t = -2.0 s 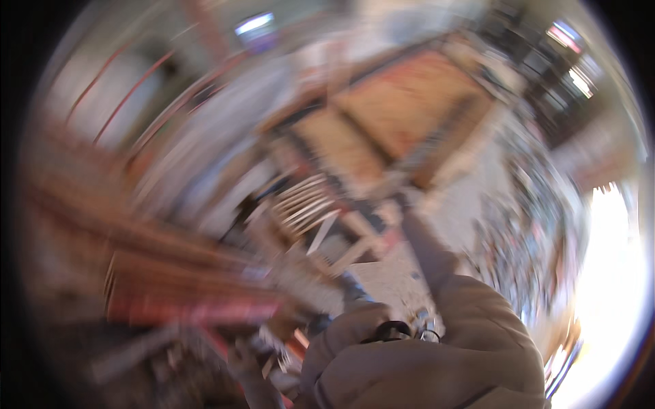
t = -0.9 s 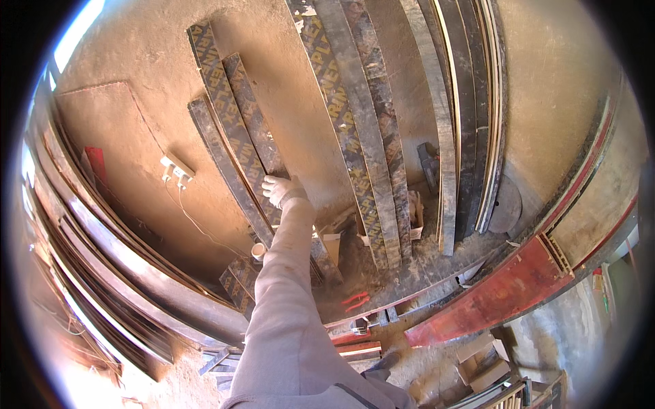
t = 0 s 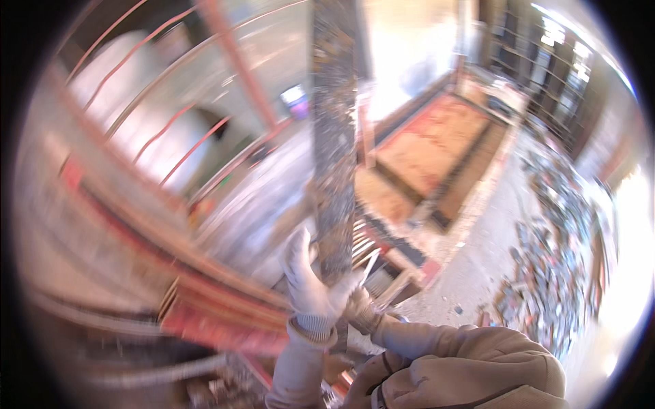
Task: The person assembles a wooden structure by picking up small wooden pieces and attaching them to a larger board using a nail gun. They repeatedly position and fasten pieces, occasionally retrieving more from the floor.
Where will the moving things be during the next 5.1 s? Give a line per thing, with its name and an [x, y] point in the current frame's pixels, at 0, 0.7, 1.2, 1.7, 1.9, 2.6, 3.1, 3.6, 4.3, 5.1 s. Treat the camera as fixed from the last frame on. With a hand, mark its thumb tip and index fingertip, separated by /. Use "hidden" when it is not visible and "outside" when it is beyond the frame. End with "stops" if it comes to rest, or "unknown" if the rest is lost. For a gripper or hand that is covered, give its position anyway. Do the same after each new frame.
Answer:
long dark plywood strip: [335, 153] [419, 190] [420, 156] [374, 178] [391, 175] hidden hidden hidden hidden hidden
small red plywood piece: hidden hidden hidden hidden hidden [510, 377] [510, 377] [510, 377] [504, 373] [523, 360]
left hand: [351, 278]/[296, 242] [420, 218]/[410, 196] [422, 166]/[411, 156] [324, 221]/[319, 220] [334, 214]/[339, 219] [425, 273]/[420, 283] [508, 292]/[504, 295] [521, 313]/[523, 317] [529, 343]/[527, 343] [545, 352]/[542, 352]
right hand: [332, 295]/[334, 277] [426, 172]/[418, 179] [436, 177]/[421, 183] [434, 246]/[421, 257] [456, 308]/[443, 317] [450, 405]/[442, 405] [498, 382]/[493, 382] [508, 375]/[505, 378] [498, 374]/[499, 378] [520, 360]/[516, 365]

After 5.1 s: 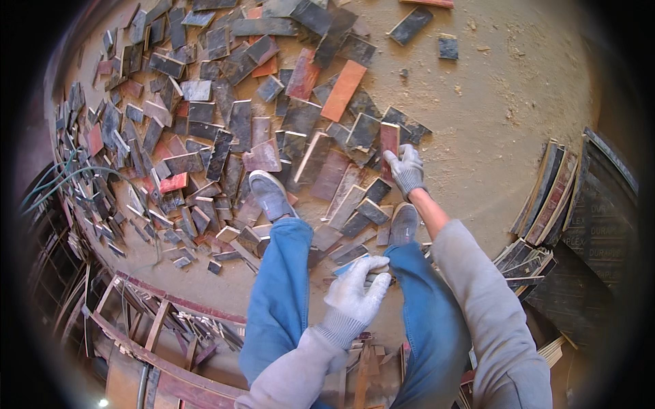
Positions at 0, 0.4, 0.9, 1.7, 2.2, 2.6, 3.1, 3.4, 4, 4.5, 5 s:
small red plywood piece: [389, 148] [390, 153] [269, 257] [221, 254] [171, 386] outside outside outside hidden hidden hidden
small grey plywood piece: hidden hidden hidden hidden [176, 373] outside outside [197, 395] hidden hidden hidden
small black plywood piece: hidden hidden hidden hidden [167, 336] outside outside hidden hidden hidden hidden
small mottled dark plywood piece: hidden hidden hidden hidden hidden hidden hidden hidden hidden [94, 255] [103, 233]
left hand: [387, 277]/[383, 261] [356, 255]/[337, 230] [281, 222]/[273, 218] [209, 225]/[222, 222] [157, 369]/[153, 344] outside outside outside [187, 396]/[191, 395] [131, 331]/[129, 325] [117, 316]/[115, 312]
right hand: [388, 152]/[402, 150] [383, 146]/[386, 148] [292, 181]/[283, 164] [240, 163]/[237, 152] [162, 400]/[161, 376] outside outside outside [155, 367]/[157, 362] [112, 274]/[108, 262] [116, 234]/[113, 224]

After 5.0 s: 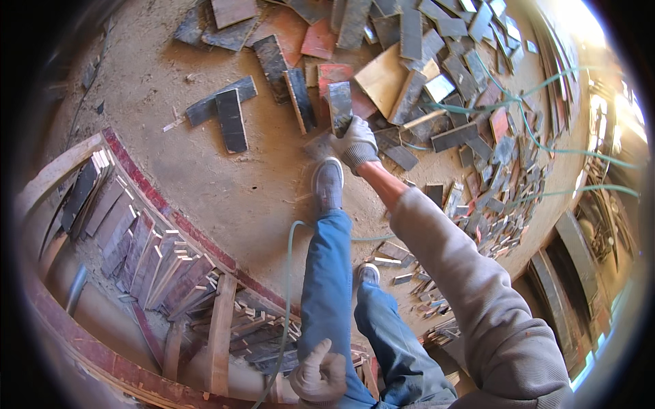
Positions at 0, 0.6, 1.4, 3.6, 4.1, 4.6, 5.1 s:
small mottled dark plywood piece: [339, 108] [312, 164] outside outside stops
small dark plywood piece: [300, 100] [291, 294] [299, 402] [209, 377] [211, 383] [190, 384] [183, 384]
left hand: [336, 356]/[326, 344] [361, 349]/[338, 333] outside [212, 407]/[202, 407] [216, 407]/[206, 406] [190, 404]/[185, 404] [185, 398]/[180, 401]
right hand: [327, 135]/[349, 122] [328, 188]/[330, 169] outside [193, 404]/[179, 399] stops

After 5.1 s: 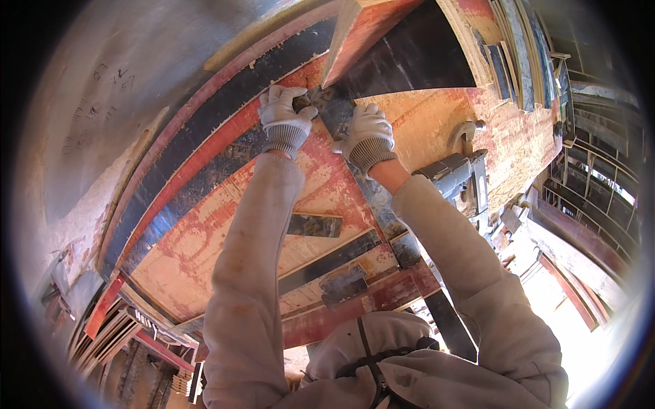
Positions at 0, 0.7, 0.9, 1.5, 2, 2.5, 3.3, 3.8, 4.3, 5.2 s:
small mottled dark plywood piece: [311, 225] [311, 225] [311, 225] [311, 225] [311, 225] [311, 225] [307, 226] [300, 127] [311, 123] [309, 115]
small dark plywood piece: [304, 101] [311, 114] [312, 114] [314, 113] [305, 120] [310, 121] [227, 278] hidden hidden hidden
small dark plywood piece: [339, 117] [341, 131] stops
left hand: [312, 111]/[306, 92] [316, 125]/[308, 104] [321, 125]/[306, 101] [322, 122]/[309, 106] [303, 88]/[294, 85] [310, 134]/[307, 105] [303, 236]/[298, 204] [305, 151]/[303, 128] [316, 144]/[316, 125] [319, 114]/[307, 103]
right hand: [338, 148]/[363, 119] [338, 164]/[362, 131] stops

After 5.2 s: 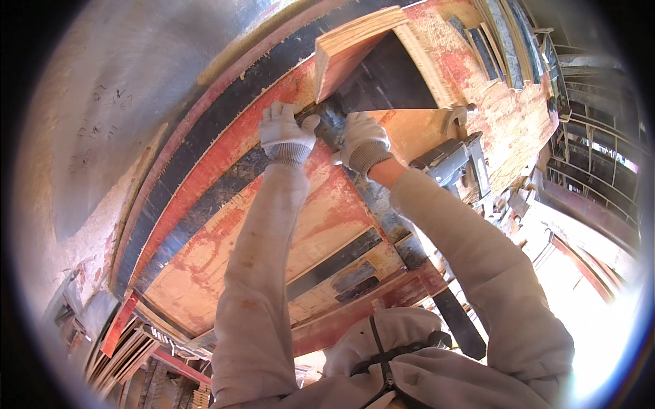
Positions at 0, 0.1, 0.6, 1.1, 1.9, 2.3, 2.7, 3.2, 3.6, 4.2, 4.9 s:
pneumatic nail gun: [452, 166] [452, 166] [450, 166] [417, 188] [347, 168] [353, 173] [349, 167] [364, 165] [414, 155] [385, 171] [332, 171]
small mottled dark plywood piece: [303, 119] [304, 116] [302, 113] [305, 112] [311, 112] [311, 113] [304, 117] [292, 137] [296, 135] [295, 137] [289, 140]
left hand: [312, 116]/[299, 107] [311, 116]/[298, 109] [313, 110]/[298, 111] [313, 110]/[303, 108] [312, 110]/[303, 112] [311, 107]/[302, 111] [312, 116]/[302, 107] [294, 159]/[274, 134] [296, 161]/[274, 135] [292, 160]/[273, 136] [291, 159]/[273, 135]
right hand: [335, 158]/[356, 126] [341, 160]/[362, 128] [437, 184]/[465, 166] [421, 219]/[417, 196] [373, 179]/[376, 159] [374, 182]/[375, 158] [368, 182]/[367, 159] [367, 194]/[366, 168] [421, 161]/[425, 170] [377, 197]/[382, 206] [331, 201]/[327, 197]

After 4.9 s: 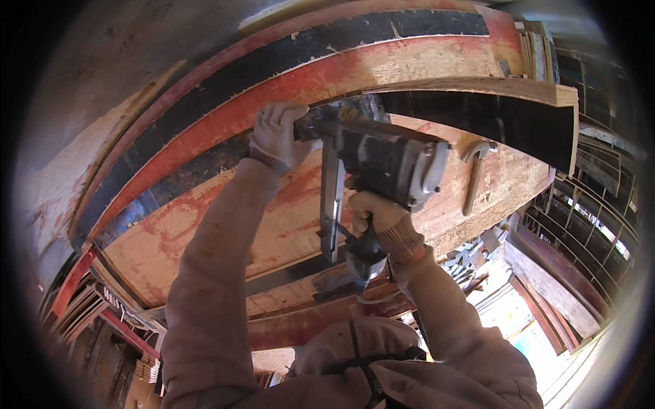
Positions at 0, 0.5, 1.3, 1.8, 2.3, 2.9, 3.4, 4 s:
pneumatic nail gun: [374, 169] [442, 223] [473, 251] [441, 238] [438, 227] [428, 219] [420, 218] [415, 219]
small grey plywood piece: [332, 281] [332, 281] [317, 245] [320, 158] [318, 150] [348, 104] [372, 124] [371, 107]
small mottled dark plywood piece: [319, 121] [323, 117] [335, 110] [335, 110] [335, 110] hidden hidden hidden
left hand: [312, 141]/[306, 110] [315, 130]/[302, 107] [321, 257]/[309, 237] [304, 180]/[311, 165] [308, 163]/[273, 166] [347, 109]/[310, 94] [364, 128]/[348, 113] [371, 110]/[347, 92]
right hand: [355, 199]/[348, 193] [415, 242]/[417, 257] [443, 265]/[446, 280] [412, 258]/[408, 269] [409, 244]/[404, 254] [396, 238]/[390, 251] [390, 234]/[385, 246] [386, 232]/[385, 247]

